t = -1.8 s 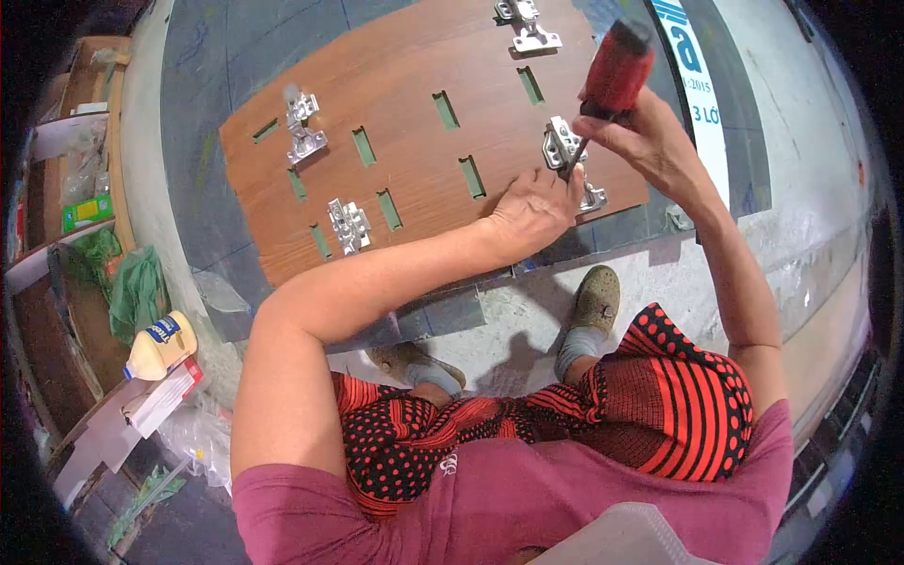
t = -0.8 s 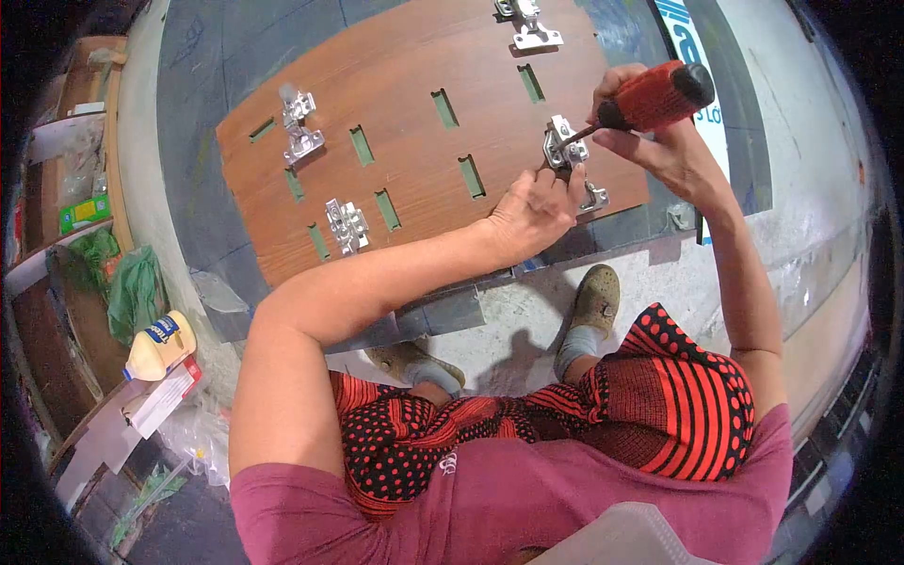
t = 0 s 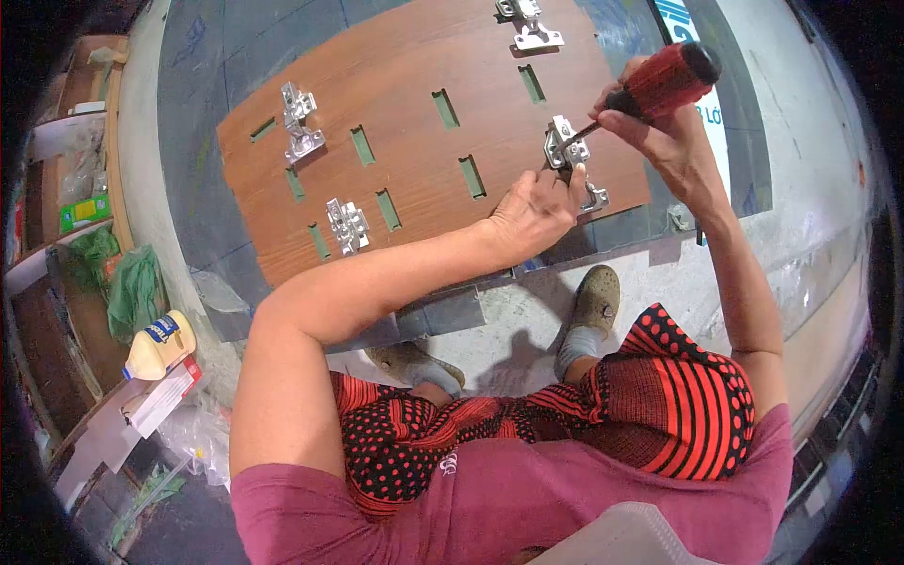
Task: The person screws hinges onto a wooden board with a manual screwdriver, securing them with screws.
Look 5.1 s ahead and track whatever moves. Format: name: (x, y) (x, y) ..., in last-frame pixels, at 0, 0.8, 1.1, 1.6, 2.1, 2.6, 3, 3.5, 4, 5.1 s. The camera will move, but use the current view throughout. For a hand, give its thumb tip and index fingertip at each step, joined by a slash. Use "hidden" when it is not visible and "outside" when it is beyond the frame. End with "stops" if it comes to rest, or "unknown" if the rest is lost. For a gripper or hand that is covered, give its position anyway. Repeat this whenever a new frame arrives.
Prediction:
red and black screwdriver: (646, 92) (636, 93) (641, 92) (637, 107) (678, 81) (665, 83) (660, 77) (668, 67) (663, 74) (675, 87)
right hand: (600, 126)/(615, 95) (601, 128)/(601, 97) (605, 127)/(599, 97) (604, 138)/(601, 101) (635, 96)/(640, 72) (622, 108)/(623, 78) (622, 104)/(615, 70) (635, 99)/(623, 60) (632, 107)/(618, 68) (638, 111)/(628, 73)

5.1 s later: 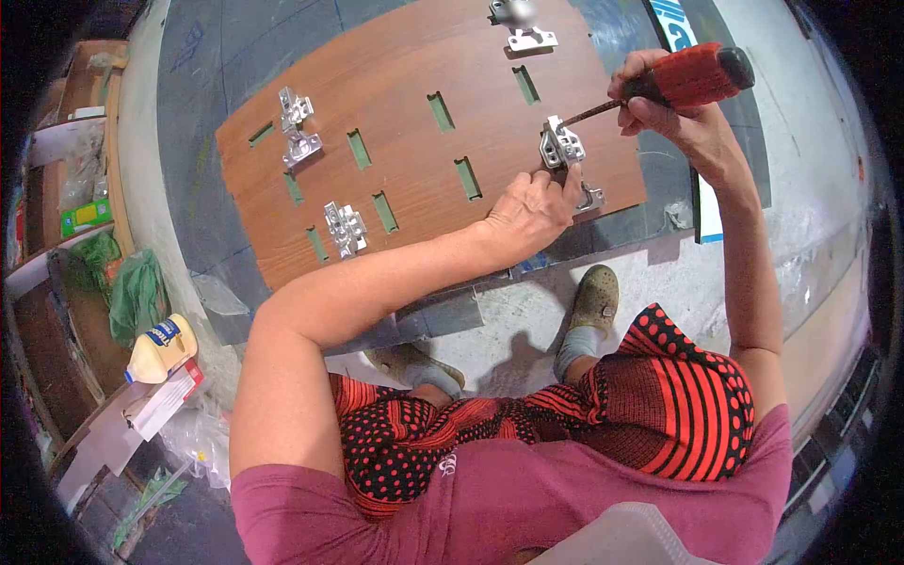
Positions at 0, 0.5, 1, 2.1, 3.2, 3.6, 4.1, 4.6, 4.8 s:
red and black screwdriver: (667, 83) (658, 87) (659, 92) (675, 171) (647, 178) (655, 184) (656, 185) (659, 180) (657, 169)
left hand: (564, 224)/(573, 168) (560, 222)/(570, 166) (566, 222)/(574, 165) (555, 186)/(577, 168) stops
right hand: (630, 109)/(619, 71) (608, 108)/(610, 80) (602, 108)/(602, 98) (613, 191)/(632, 176) (643, 234)/(617, 153) (658, 240)/(630, 143) (702, 243)/(664, 142) (761, 196)/(676, 152) (753, 139)/(664, 125)

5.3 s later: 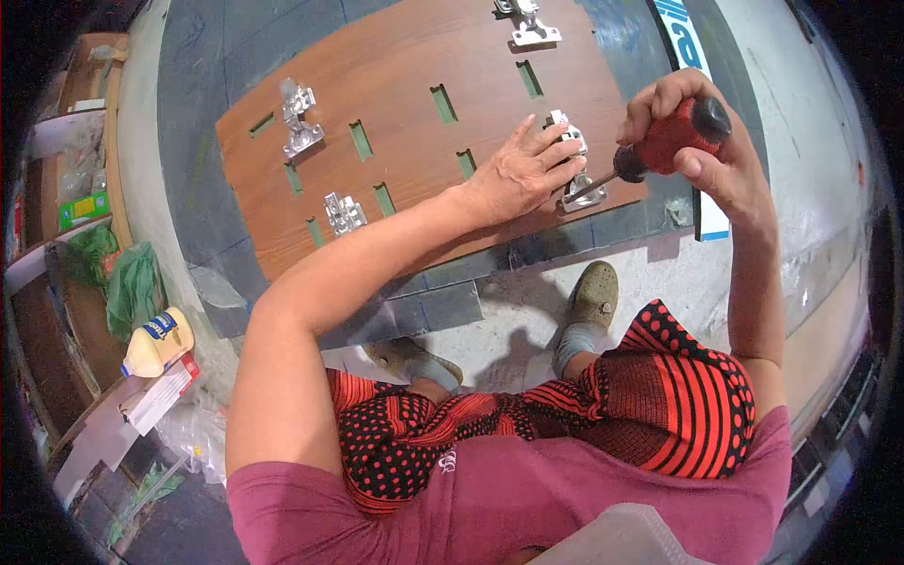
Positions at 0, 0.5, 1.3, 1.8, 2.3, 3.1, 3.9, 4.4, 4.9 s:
red and black screwdriver: (654, 150) (652, 159) (665, 164) (658, 202) (656, 168) (659, 162) (662, 164) (667, 168) (661, 145)
right hand: (683, 168)/(653, 111) (668, 187)/(643, 128) (722, 193)/(659, 123) (746, 241)/(648, 173) (753, 175)/(660, 126) (762, 141)/(662, 124) (745, 131)/(681, 122) (746, 148)/(692, 148) (738, 105)/(683, 104)

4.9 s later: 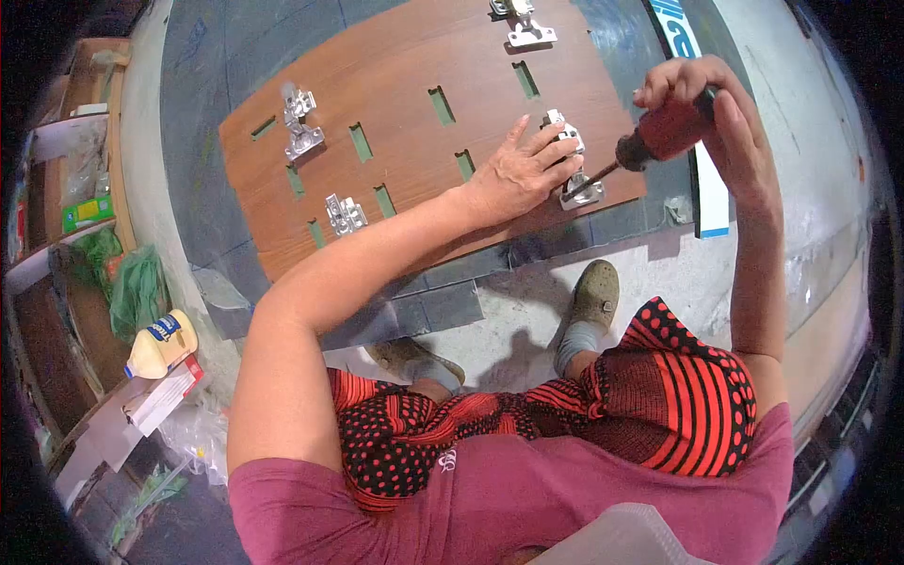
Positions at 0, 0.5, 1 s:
red and black screwdriver: (651, 138) (645, 167) (648, 185)
right hand: (726, 94)/(672, 97) (744, 169)/(667, 134) (746, 198)/(672, 172)

